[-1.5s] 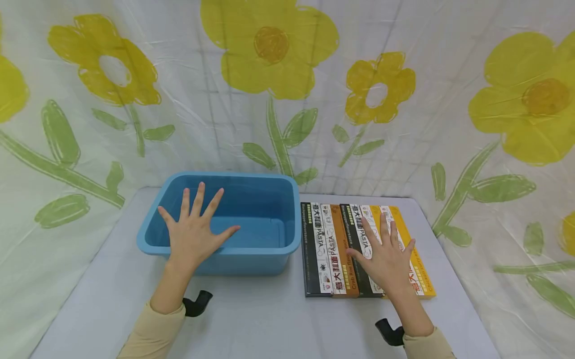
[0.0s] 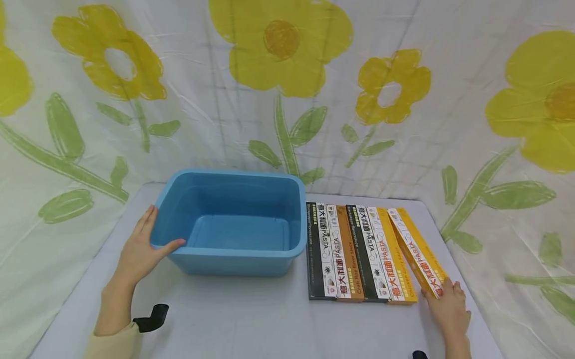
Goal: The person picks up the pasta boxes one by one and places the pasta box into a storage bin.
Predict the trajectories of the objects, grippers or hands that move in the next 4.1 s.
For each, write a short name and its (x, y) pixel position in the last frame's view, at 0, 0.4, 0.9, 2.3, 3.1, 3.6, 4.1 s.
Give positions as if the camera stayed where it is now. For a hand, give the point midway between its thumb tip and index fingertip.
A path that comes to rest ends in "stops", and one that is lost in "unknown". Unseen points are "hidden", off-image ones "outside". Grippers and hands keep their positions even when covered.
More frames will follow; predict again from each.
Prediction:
yellow pasta box: (418, 251) (418, 251) (421, 253) (375, 220) (298, 215) (256, 219) (245, 232)
right hand: (435, 286) (434, 283) (437, 284) (407, 247) (336, 233) (296, 224) (267, 228)

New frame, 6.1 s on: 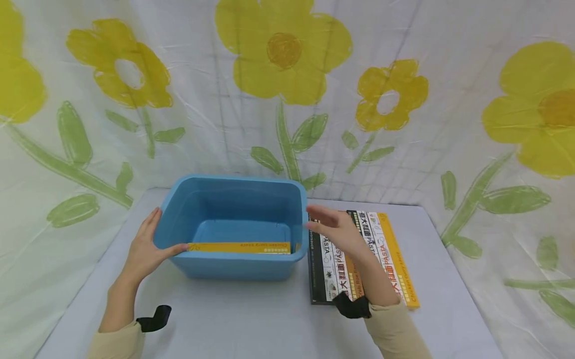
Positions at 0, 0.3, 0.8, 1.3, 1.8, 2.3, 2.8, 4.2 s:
yellow pasta box: (394, 257) (394, 257) (394, 257) (396, 257) (395, 261) (398, 263) (404, 260) (391, 233)
right hand: (304, 216) (361, 241) (403, 285) (404, 302) (404, 293) (405, 294) (413, 288) (405, 258)

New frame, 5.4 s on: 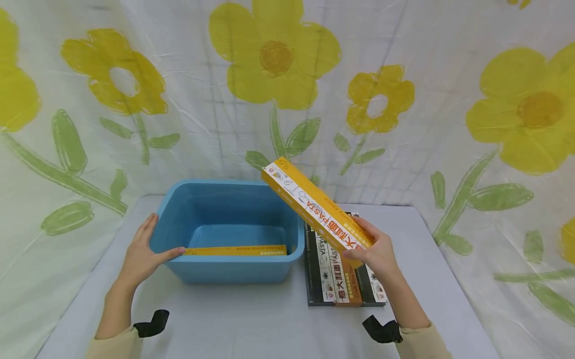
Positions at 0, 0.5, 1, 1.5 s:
yellow pasta box: (319, 210) (289, 205) (261, 209) (256, 220)
right hand: (344, 234) (319, 220) (292, 210) (273, 213)

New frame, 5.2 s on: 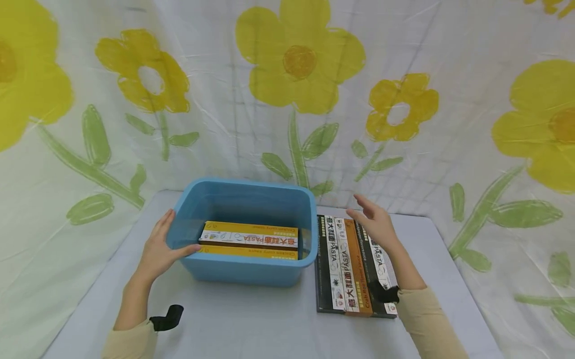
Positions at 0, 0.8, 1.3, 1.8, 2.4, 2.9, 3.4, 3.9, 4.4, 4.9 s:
black pasta box: (375, 263) (375, 263) (379, 267) (383, 270) (385, 273) (392, 264) (393, 255) (376, 241) (356, 238) (331, 234)
right hand: (349, 203) (379, 288) (378, 304) (386, 302) (389, 302) (398, 292) (403, 283) (391, 268) (373, 260) (357, 252)

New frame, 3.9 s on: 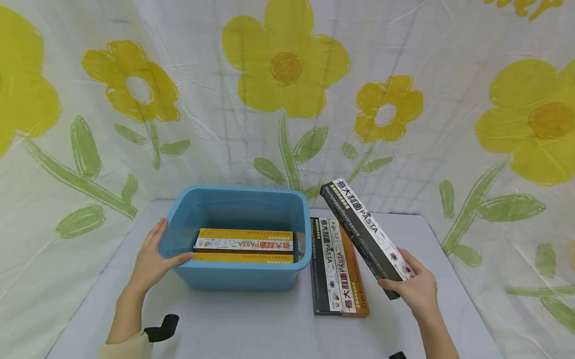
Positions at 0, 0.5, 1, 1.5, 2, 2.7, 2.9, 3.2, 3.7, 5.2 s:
black pasta box: (367, 235) (346, 231) (324, 227) (299, 226) (277, 226) (253, 232) (244, 237) (243, 242) (239, 246) (241, 254)
right hand: (386, 265) (368, 259) (351, 251) (331, 245) (311, 239) (284, 235) (275, 235) (265, 239) (258, 244) (263, 222)

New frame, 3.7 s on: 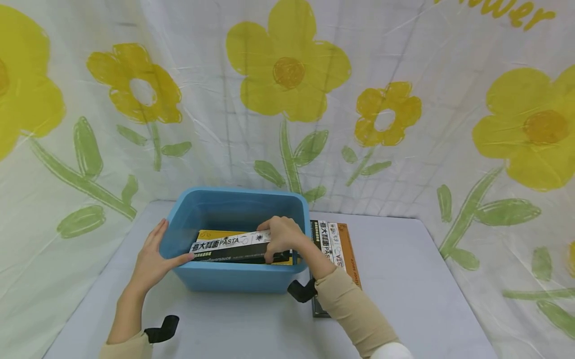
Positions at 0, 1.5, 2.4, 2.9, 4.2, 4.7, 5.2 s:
brown pasta box: (344, 252) (344, 252) (344, 252) (349, 267) (357, 264) (365, 255) (376, 237)
right hand: (258, 245) (263, 224) (355, 261) (350, 304) (363, 295) (372, 287) (384, 271)

